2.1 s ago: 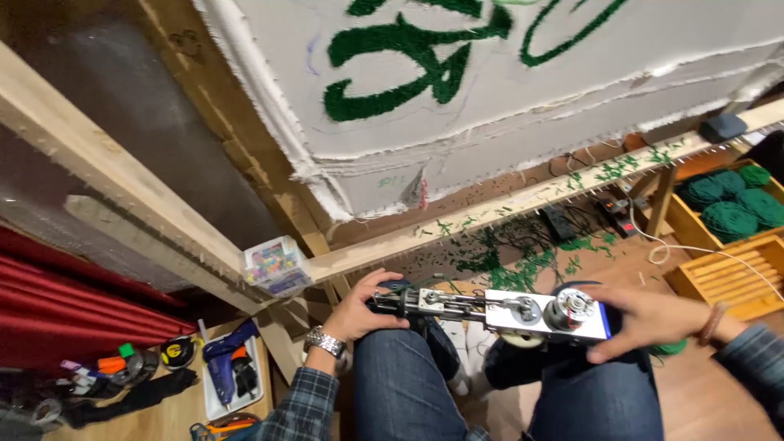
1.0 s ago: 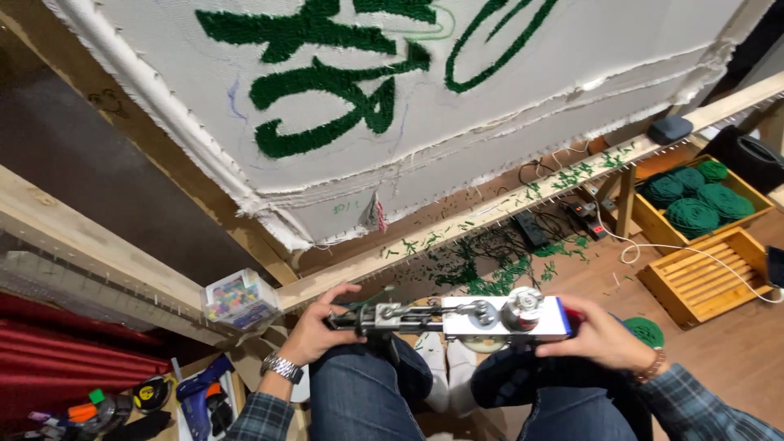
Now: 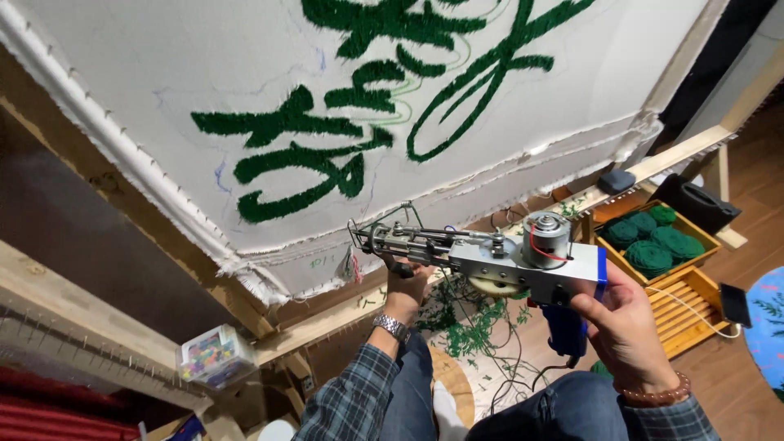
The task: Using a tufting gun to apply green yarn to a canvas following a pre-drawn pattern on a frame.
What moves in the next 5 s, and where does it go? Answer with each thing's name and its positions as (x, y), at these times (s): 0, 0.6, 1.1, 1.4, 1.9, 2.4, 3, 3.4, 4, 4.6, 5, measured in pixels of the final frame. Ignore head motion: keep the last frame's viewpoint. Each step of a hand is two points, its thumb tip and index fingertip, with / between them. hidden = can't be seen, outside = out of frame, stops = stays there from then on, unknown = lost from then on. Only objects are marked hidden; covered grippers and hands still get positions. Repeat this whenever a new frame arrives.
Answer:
silver and blue tufting gun: (500, 263) (521, 225) (517, 204) (512, 198) (525, 214) (533, 208) (523, 217) (495, 223) (502, 208) (488, 194) (483, 191)
left hand: (432, 266)/(416, 274) (432, 225)/(428, 229) (445, 215)/(440, 212) (448, 205)/(435, 198) (454, 210)/(444, 206) (469, 206)/(453, 206) (457, 207)/(446, 210) (434, 221)/(422, 225) (435, 200)/(430, 207) (424, 192)/(418, 196) (421, 189)/(419, 194)
right hand: (574, 298)/(573, 251) (536, 272)/(548, 270) (529, 257)/(536, 259) (555, 263)/(541, 245) (545, 267)/(554, 256) (536, 260)/(546, 263) (530, 269)/(529, 264) (508, 275)/(518, 268) (512, 263)/(526, 260) (497, 250)/(523, 238) (491, 246)/(500, 239)

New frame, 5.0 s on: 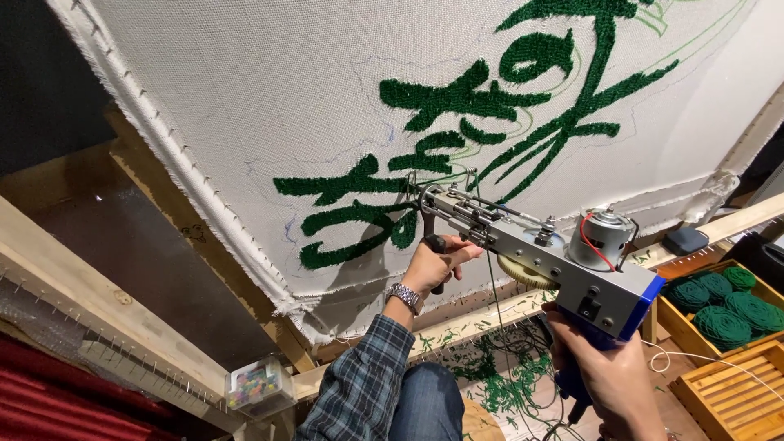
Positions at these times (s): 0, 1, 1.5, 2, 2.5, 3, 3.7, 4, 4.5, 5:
silver and blue tufting gun: (548, 261) (553, 258) (535, 246) (504, 244) (507, 240) (514, 241) (565, 262) (564, 264) (551, 254) (512, 242)
left hand: (480, 251)/(477, 255) (481, 247)/(469, 237) (473, 240)/(462, 236) (448, 227)/(440, 229) (451, 226)/(446, 233) (456, 222)/(446, 226) (493, 249)/(501, 254) (494, 261)/(501, 255) (489, 258)/(486, 258) (464, 227)/(458, 229)
right hand: (556, 324)/(565, 316) (563, 317)/(562, 310) (550, 313)/(564, 310) (505, 321)/(538, 312) (506, 313)/(534, 303) (519, 321)/(554, 305) (575, 330)/(579, 332) (578, 331)/(574, 313) (563, 319)/(563, 311) (516, 303)/(521, 304)

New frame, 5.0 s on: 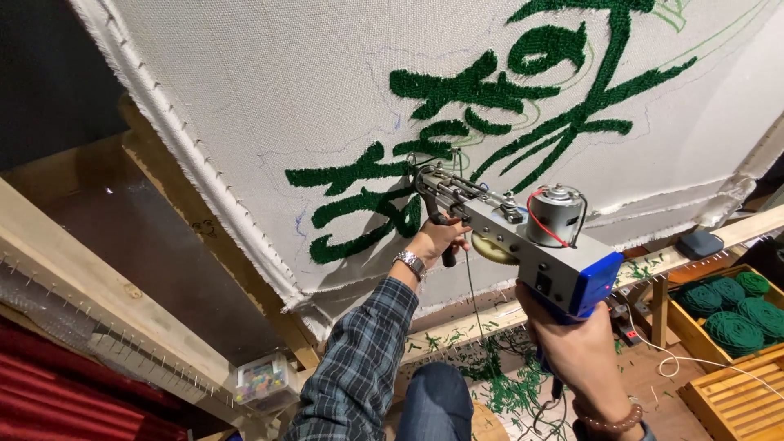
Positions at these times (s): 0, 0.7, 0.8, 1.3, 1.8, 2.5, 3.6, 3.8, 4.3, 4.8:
silver and blue tufting gun: (518, 240) (531, 235) (538, 241) (577, 259) (568, 257) (563, 252) (521, 227) (526, 227) (571, 248) (585, 260)
left hand: (470, 224)/(463, 226) (474, 218)/(470, 224) (483, 229)/(470, 234) (506, 250)/(511, 252) (501, 256)/(508, 252) (499, 253)/(505, 250) (467, 215)/(461, 217) (468, 211)/(462, 215) (503, 238)/(492, 245) (517, 255)/(513, 260)
right hand: (521, 301)/(526, 302) (532, 303)/(537, 299) (542, 310)/(555, 299) (590, 326)/(586, 304) (584, 325)/(582, 303) (577, 322)/(590, 315) (526, 293)/(522, 283) (531, 293)/(537, 291) (590, 322)/(612, 296) (601, 330)/(603, 326)

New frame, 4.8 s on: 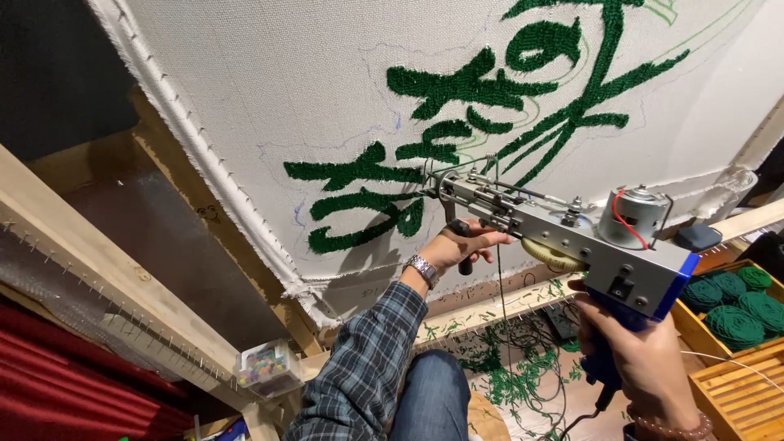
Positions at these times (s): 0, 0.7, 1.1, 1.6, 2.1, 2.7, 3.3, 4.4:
silver and blue tufting gun: (568, 241) (546, 231) (528, 223) (517, 216) (533, 221) (580, 238) (555, 232) (520, 215)
left hand: (505, 238)/(502, 244) (493, 230)/(495, 234) (481, 220)/(471, 224) (468, 207)/(468, 210) (481, 215)/(462, 218) (518, 237)/(515, 243) (495, 239)/(494, 239) (476, 206)/(470, 206)
right hand: (581, 306)/(584, 303) (556, 293)/(556, 291) (529, 276)/(534, 287) (516, 273)/(522, 275) (537, 281)/(540, 276) (591, 303)/(597, 300) (567, 295)/(572, 286) (516, 268)/(515, 279)

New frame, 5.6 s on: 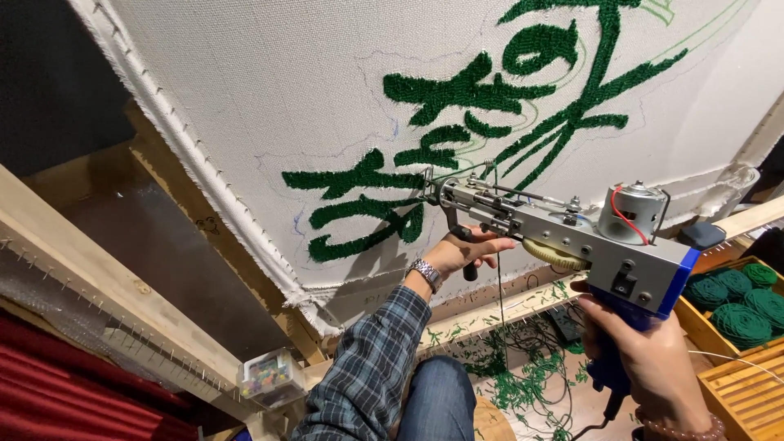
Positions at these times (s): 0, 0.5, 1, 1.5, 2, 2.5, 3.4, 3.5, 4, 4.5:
silver and blue tufting gun: (568, 239) (541, 226) (516, 214) (537, 220) (519, 220) (541, 222) (578, 245) (571, 245) (552, 240) (513, 231)
left hand: (511, 246)/(502, 250) (493, 227)/(477, 230) (472, 210)/(469, 216) (489, 218)/(487, 219) (474, 210)/(471, 217) (487, 219)/(490, 215) (513, 246)/(518, 249) (510, 249)/(515, 248) (501, 246)/(501, 248) (469, 223)/(457, 230)
right hand: (584, 304)/(590, 303) (553, 288)/(559, 294) (517, 268)/(523, 280) (541, 280)/(547, 286) (522, 285)/(530, 282) (549, 287)/(553, 289) (591, 310)/(599, 314) (586, 311)/(605, 306) (566, 300)/(573, 305) (516, 297)/(531, 291)

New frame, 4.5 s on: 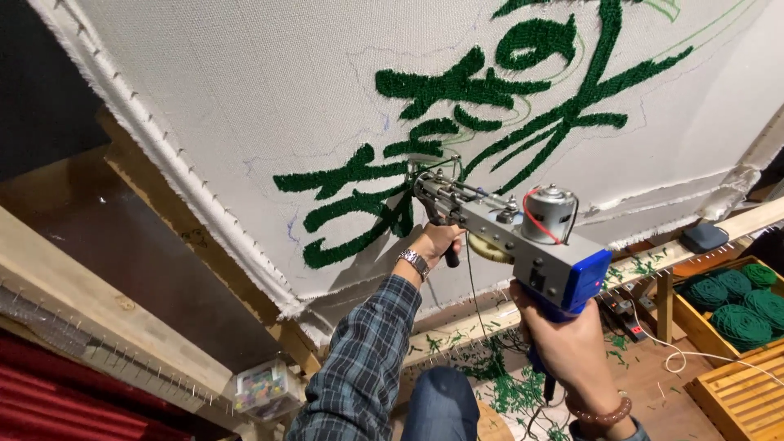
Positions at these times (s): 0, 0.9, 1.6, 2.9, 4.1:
silver and blue tufting gun: (513, 236) (520, 225) (594, 259) (539, 251) (530, 233)
left hand: (467, 227)/(455, 234) (469, 211)/(462, 219) (514, 250)/(523, 249) (479, 240)/(467, 243) (474, 214)/(474, 217)
right hand: (518, 306)/(533, 300) (519, 291)/(527, 285) (605, 329)/(612, 327) (548, 318)/(552, 321) (527, 294)/(532, 293)

